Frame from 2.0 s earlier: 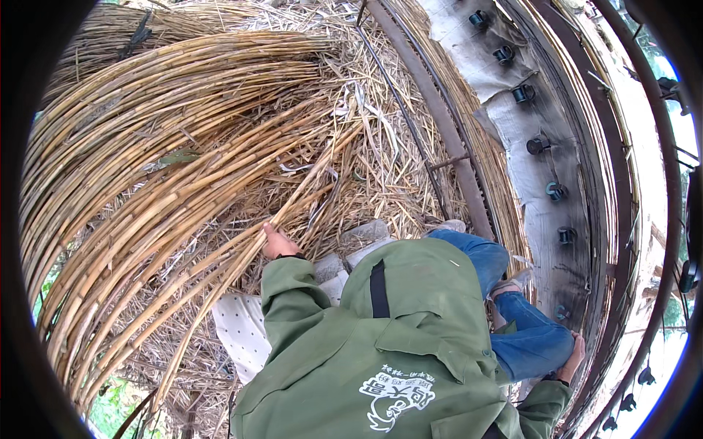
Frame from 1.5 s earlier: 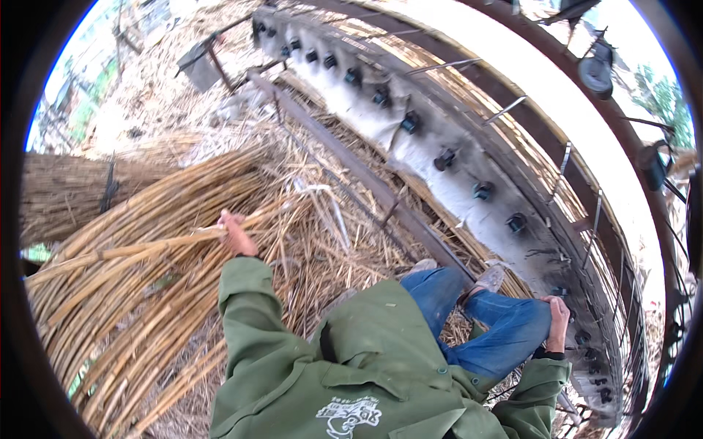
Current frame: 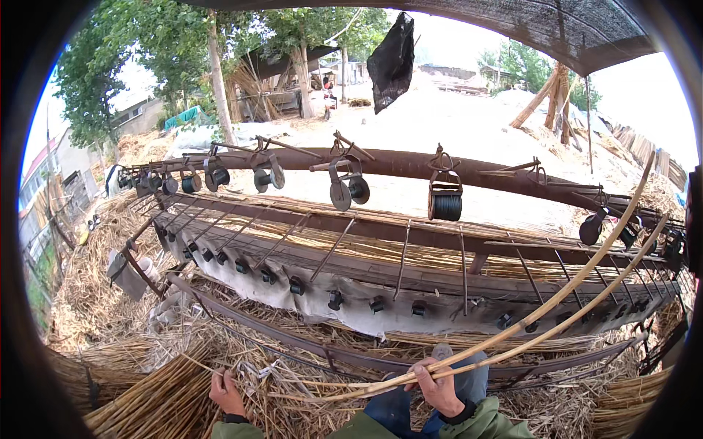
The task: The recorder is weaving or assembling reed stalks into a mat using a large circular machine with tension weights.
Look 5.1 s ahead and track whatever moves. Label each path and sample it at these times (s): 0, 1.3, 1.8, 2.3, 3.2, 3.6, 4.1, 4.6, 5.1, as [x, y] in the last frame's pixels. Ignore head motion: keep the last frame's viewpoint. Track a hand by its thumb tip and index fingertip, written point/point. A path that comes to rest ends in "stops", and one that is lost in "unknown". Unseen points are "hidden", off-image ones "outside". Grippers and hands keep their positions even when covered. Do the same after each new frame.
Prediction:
thick yellow reed stalk: [527, 320] [496, 399] [359, 385] [335, 385] [339, 385] [351, 314] [296, 341] [268, 318] [426, 178]
long yellow reed stalk: [527, 346] [498, 402] [361, 391] [337, 390] [339, 399] [325, 400] [267, 347] [248, 320] [318, 401]
thin pale reed stalk: [209, 369] [409, 227] hidden hidden hidden hidden hidden hidden hidden
left hand: [227, 374]/[225, 371] [505, 306]/[507, 292] [413, 394]/[422, 385] [392, 392]/[395, 386] [387, 395]/[392, 385] [371, 389]/[372, 375] [263, 322]/[270, 322] [258, 310]/[266, 307] [228, 360]/[245, 366]
right hand: [416, 368]/[412, 373] [532, 388]/[520, 391] [501, 388]/[488, 392] [452, 420]/[448, 417] [461, 400]/[463, 391] [466, 357]/[470, 342] [477, 365]/[474, 354] [409, 359]/[411, 350] [472, 321]/[467, 315]

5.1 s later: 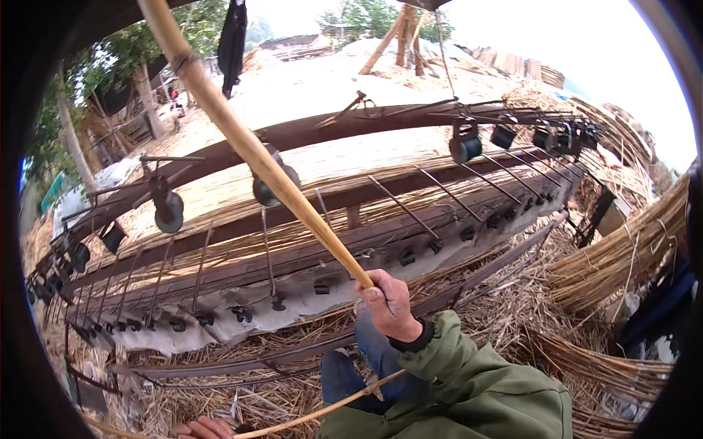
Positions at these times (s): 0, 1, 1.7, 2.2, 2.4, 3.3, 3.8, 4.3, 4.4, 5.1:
thick yellow reed stalk: [258, 159] [490, 232] [442, 191] [357, 220] [357, 220] [357, 220] [357, 220] [357, 220] [357, 220] hidden
long yellow reed stalk: [275, 428] [367, 328] [349, 348] [218, 384] [189, 383] [108, 330] [101, 292] [88, 281] hidden hidden
left hand: [180, 431]/[195, 429] [257, 390]/[274, 384] [250, 400]/[261, 395] [187, 379]/[191, 376] [268, 361]/[270, 356] [170, 325]/[175, 326] [127, 289]/[131, 294] [185, 356]/[183, 353] [238, 401]/[237, 398] outside
right hand: [368, 290]/[362, 284] [404, 274]/[382, 279] [341, 214]/[333, 221] [379, 346]/[373, 338] [335, 354]/[326, 347] [262, 340]/[257, 333] [312, 339]/[311, 336] [297, 328]/[297, 326] [304, 319]/[305, 318] [282, 276]/[276, 263]

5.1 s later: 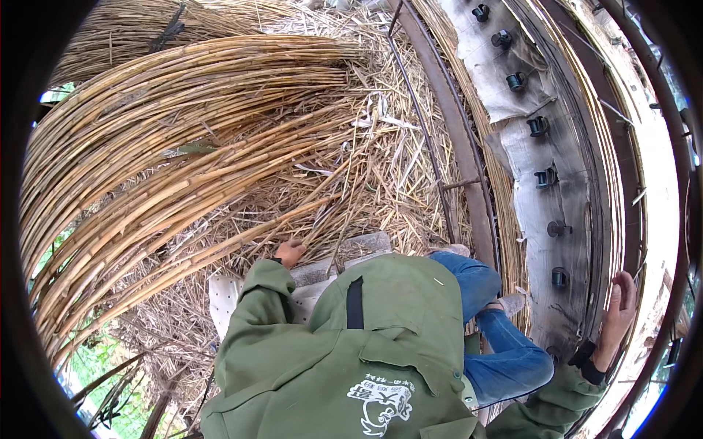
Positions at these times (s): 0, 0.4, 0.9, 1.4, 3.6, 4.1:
thin brownish reed stalk: hidden hidden [408, 227] [497, 307] [523, 286] [590, 313]
bunch of split reed stalks: hidden hidden hidden [322, 218] [327, 178] [316, 133]
left hand: [302, 249]/[298, 241] [349, 257]/[339, 258] [441, 269]/[449, 300] [306, 256]/[286, 243] [296, 236]/[293, 234] [267, 212]/[260, 218]
right hand: [618, 287]/[623, 273] [559, 348]/[562, 342] [436, 266]/[429, 248] [610, 362]/[587, 359] [580, 430]/[574, 423] [594, 417]/[588, 405]

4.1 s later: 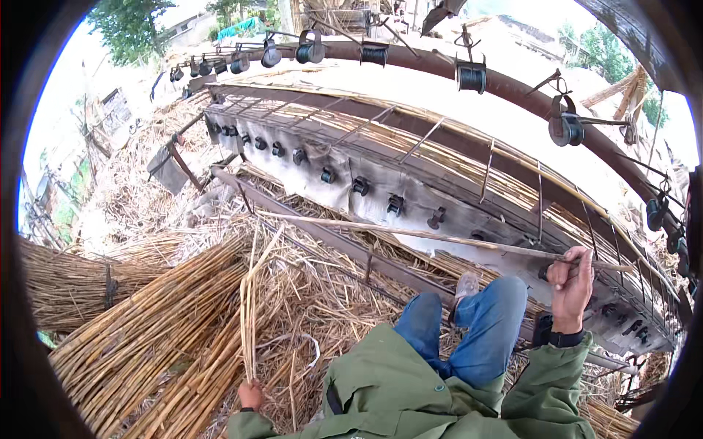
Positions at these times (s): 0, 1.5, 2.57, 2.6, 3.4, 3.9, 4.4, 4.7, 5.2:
thin brownish reed stalk: [450, 239] [465, 127] hidden hidden hidden hidden hidden hidden hidden
bunch of split reed stalks: [249, 313] hidden [248, 165] [231, 172] [261, 196] [193, 230] [117, 254] [129, 247] [319, 171]
slender pale reed stalk: hidden hidden [301, 151] [297, 150] [409, 113] [628, 205] [435, 124] [416, 115] hidden
left hand: [255, 381]/[255, 388] [162, 332]/[157, 326] [294, 318]/[283, 306] [286, 319]/[278, 310] [286, 307]/[285, 323] [221, 305]/[215, 308] [175, 320]/[166, 331] [185, 318]/[184, 323] [326, 276]/[315, 270]
right hand: [589, 252]/[567, 260] [382, 295]/[379, 290] [336, 232]/[332, 237] [337, 237]/[335, 240] [403, 225]/[398, 229] [597, 213]/[593, 209] [465, 146]/[462, 134] [448, 160]/[452, 144] [309, 259]/[305, 241]

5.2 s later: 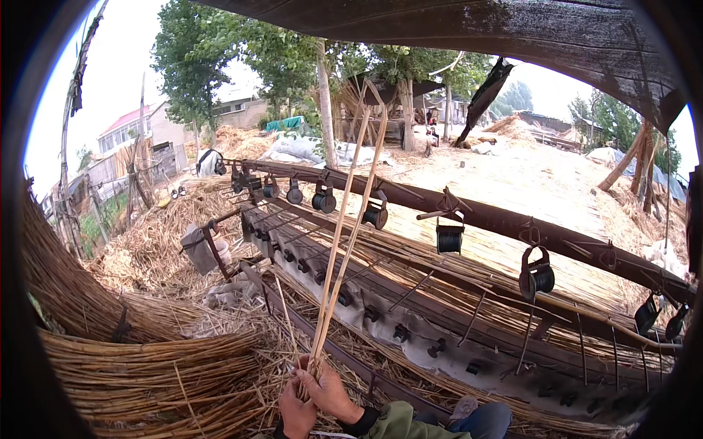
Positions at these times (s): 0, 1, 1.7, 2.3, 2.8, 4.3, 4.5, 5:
bunch of split reed stalks: [327, 302] [204, 375] hidden hidden hidden hidden hidden hidden
long pale reed stalk: [357, 225] [522, 344] outside [584, 429] [595, 408] [599, 376] [596, 378] [602, 370]
left hand: [316, 390]/[307, 383] [201, 377]/[205, 375] [304, 350]/[302, 348] [360, 354]/[356, 350] [371, 353]/[365, 347] [382, 353]/[373, 344] stops
right hand: [301, 375]/[301, 361] [556, 307]/[546, 297] unknown

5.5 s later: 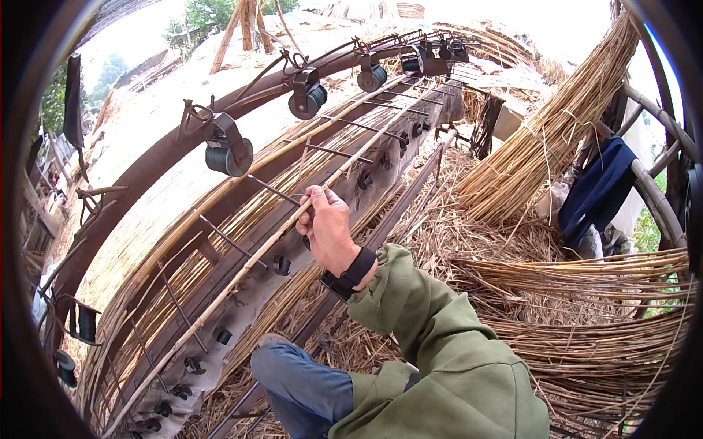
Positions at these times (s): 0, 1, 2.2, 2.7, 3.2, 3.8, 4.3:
long pale reed stalk: [280, 233] [199, 244] hidden hidden hidden hidden hidden
left hand: [192, 433]/[183, 437] outside unknown
right hand: [316, 187]/[309, 192] [266, 197]/[270, 189] [273, 361]/[265, 354] [259, 359]/[258, 357] [262, 346]/[265, 340] outside outside

